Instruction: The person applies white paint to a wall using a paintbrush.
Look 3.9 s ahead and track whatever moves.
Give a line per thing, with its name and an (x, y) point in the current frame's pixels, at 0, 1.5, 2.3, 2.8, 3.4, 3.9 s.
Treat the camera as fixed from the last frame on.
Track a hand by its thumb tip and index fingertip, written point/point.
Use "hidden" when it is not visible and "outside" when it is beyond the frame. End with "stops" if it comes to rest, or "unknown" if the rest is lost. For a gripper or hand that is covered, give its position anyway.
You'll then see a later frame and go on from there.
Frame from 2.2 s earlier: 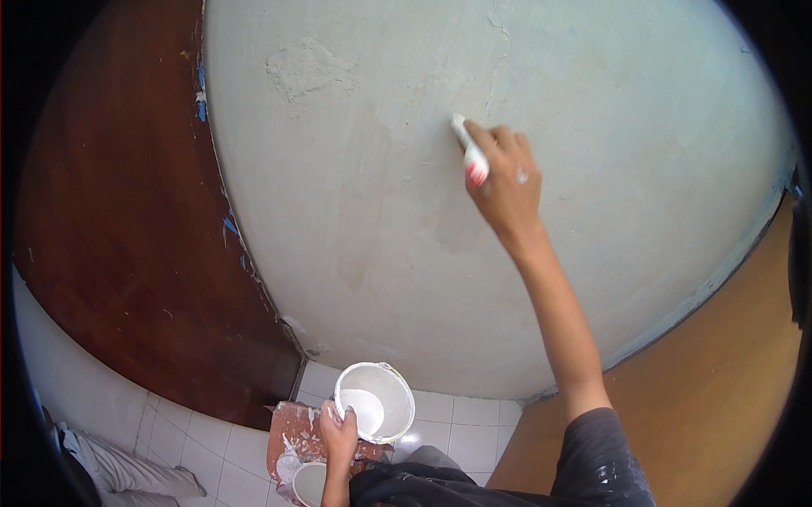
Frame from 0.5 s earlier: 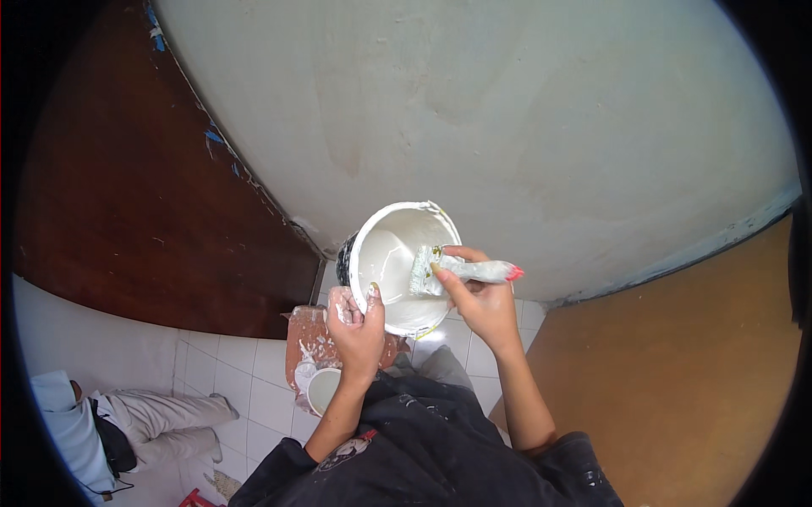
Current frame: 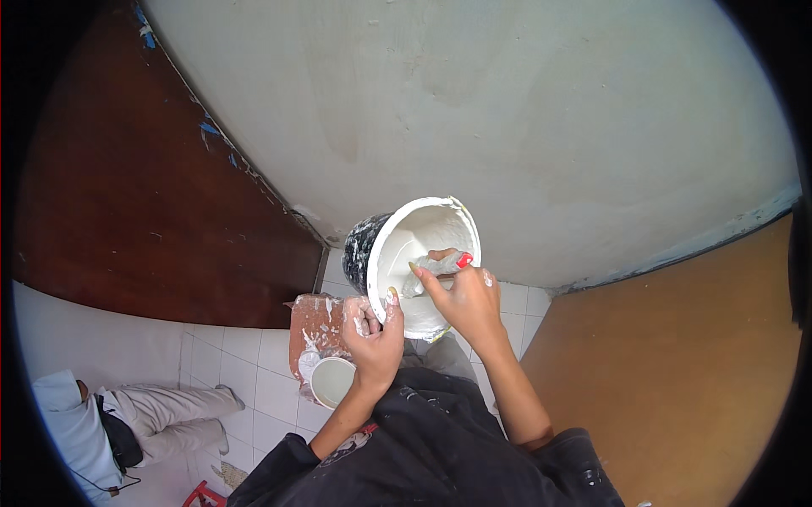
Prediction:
white paintbrush with red-tipped handle: (434, 269) (595, 72) (593, 14) outside outside (603, 13)
left hand: (395, 298)/(381, 308) (395, 283)/(383, 295) (389, 283)/(377, 291) (385, 286)/(376, 293) (386, 283)/(376, 288) (387, 282)/(375, 286)
right hand: (421, 270)/(437, 258) (582, 66)/(603, 39) (600, 32)/outside outside outside (607, 29)/outside

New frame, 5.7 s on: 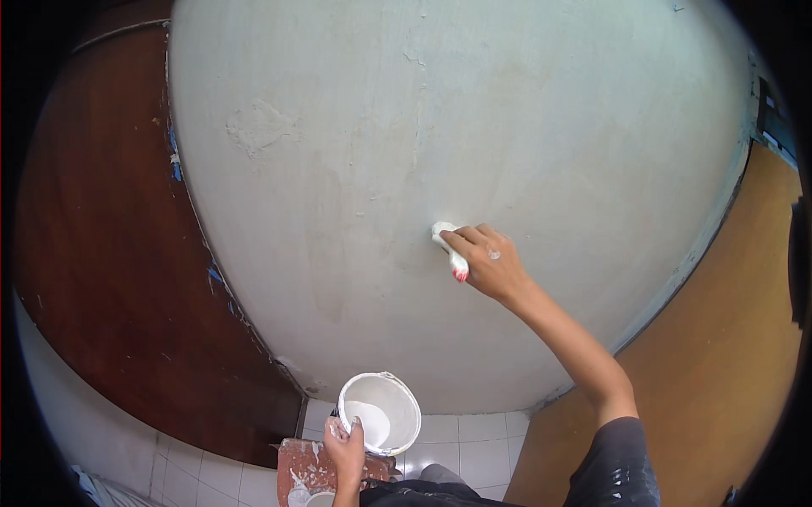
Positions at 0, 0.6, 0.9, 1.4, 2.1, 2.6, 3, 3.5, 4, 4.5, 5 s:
white paintbrush with red-tipped handle: (449, 248) (450, 246) (478, 201) (453, 280) (474, 247) (468, 273) (454, 306) (475, 269) (504, 228) (506, 226) (490, 234)
right hand: (470, 234)/(452, 212) (462, 246)/(446, 222) (485, 213)/(473, 180) (459, 291)/(449, 267) (480, 256)/(468, 224) (477, 282)/(466, 257) (461, 315)/(449, 292) (483, 279)/(472, 252) (509, 236)/(503, 206) (505, 236)/(499, 211) (496, 242)/(486, 216)

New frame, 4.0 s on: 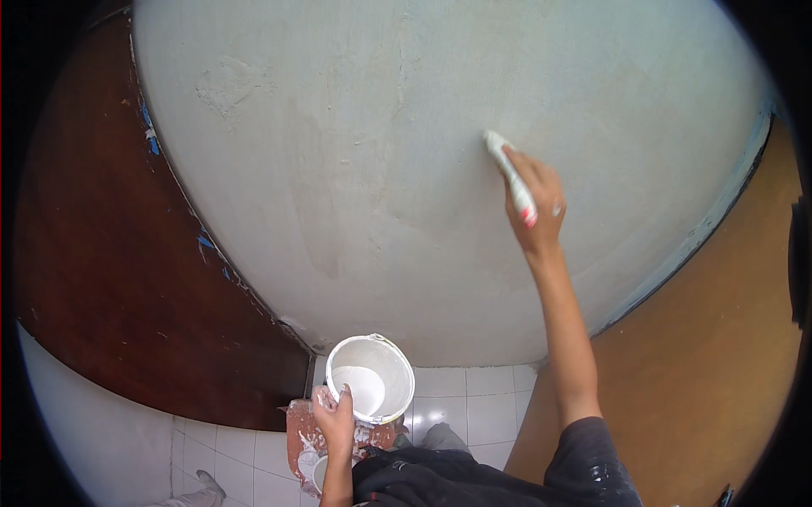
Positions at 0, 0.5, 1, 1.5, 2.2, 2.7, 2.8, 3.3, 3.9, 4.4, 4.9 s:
white paintbrush with red-tipped handle: (510, 174) (512, 171) (494, 180) (474, 219) (496, 179) (478, 219) (498, 172) (455, 259) (447, 253) (428, 270) (413, 269)
black bucket coated with white paint: (370, 379) (370, 379) (371, 380) (377, 375) (395, 365) (392, 370) (391, 371) (376, 377) (367, 380) (368, 377) (357, 377)
left hand: (346, 389)/(339, 394) (346, 389)/(339, 392) (348, 388)/(340, 393) (355, 387)/(347, 391) (372, 380)/(366, 385) (368, 384)/(362, 392) (367, 384)/(360, 391) (351, 388)/(344, 394) (343, 391)/(337, 395) (344, 389)/(336, 395) (334, 389)/(328, 396)
right hand: (516, 183)/(509, 149) (511, 184)/(504, 154) (501, 189)/(490, 160) (482, 227)/(470, 202) (499, 190)/(493, 157) (486, 228)/(475, 200) (503, 184)/(497, 148) (465, 267)/(451, 245) (458, 259)/(444, 236) (435, 274)/(421, 253) (424, 273)/(407, 251)

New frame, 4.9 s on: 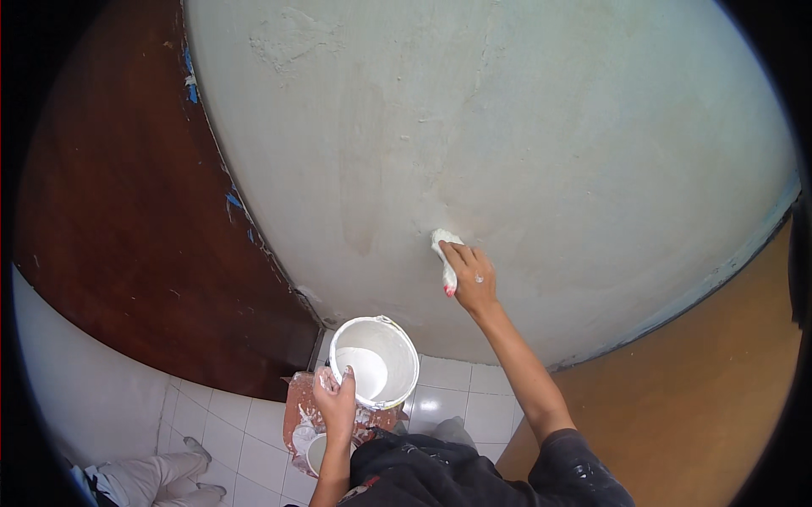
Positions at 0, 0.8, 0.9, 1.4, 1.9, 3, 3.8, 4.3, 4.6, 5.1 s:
white paintbrush with red-tipped handle: (448, 260) (463, 174) (448, 196) (452, 205) (460, 229) (472, 262) (472, 346) (491, 365) (512, 366) (513, 366)
black bucket coated with white paint: (374, 361) (369, 363) (366, 364) (365, 367) (368, 364) (390, 349) (434, 345) (458, 365) (461, 376) (466, 392)
left hand: (349, 371)/(341, 377) (344, 372)/(335, 380) (341, 373)/(333, 380) (339, 375)/(332, 383) (344, 374)/(335, 382) (361, 357)/(355, 361) (418, 361)/(406, 368) (445, 385)/(433, 393) (441, 384)/(430, 391) (443, 391)/(432, 393)
right hand: (457, 265)/(445, 241) (464, 186)/(457, 153) (457, 205)/(447, 171) (459, 216)/(449, 180) (465, 237)/(457, 204) (477, 269)/(470, 243) (457, 349)/(461, 334) (480, 365)/(486, 359) (502, 365)/(504, 355) (506, 372)/(504, 359)

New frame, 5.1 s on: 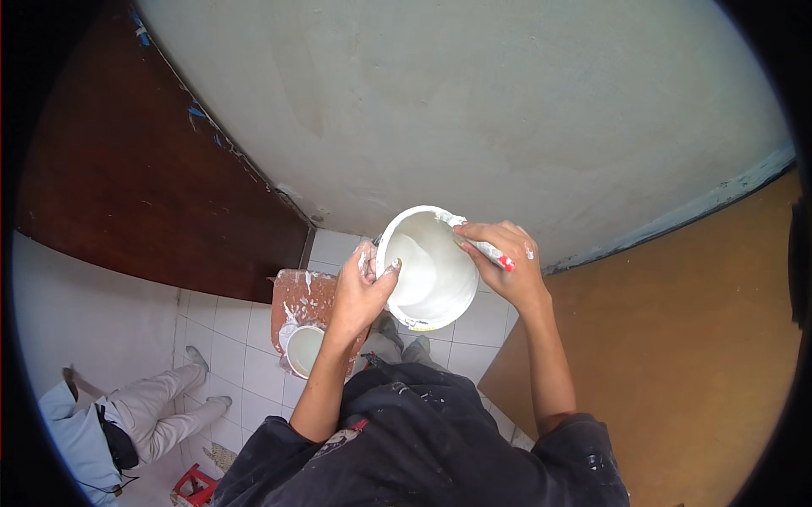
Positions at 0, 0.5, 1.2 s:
white paintbrush with red-tipped handle: (475, 240) (478, 219) (450, 154)
black bucket coated with white paint: (424, 267) (391, 280) (345, 283)
left hand: (397, 266)/(386, 267) (367, 280)/(356, 288) (323, 285)/(312, 293)
right hand: (466, 246)/(463, 230) (475, 211)/(482, 205) (453, 160)/(447, 138)

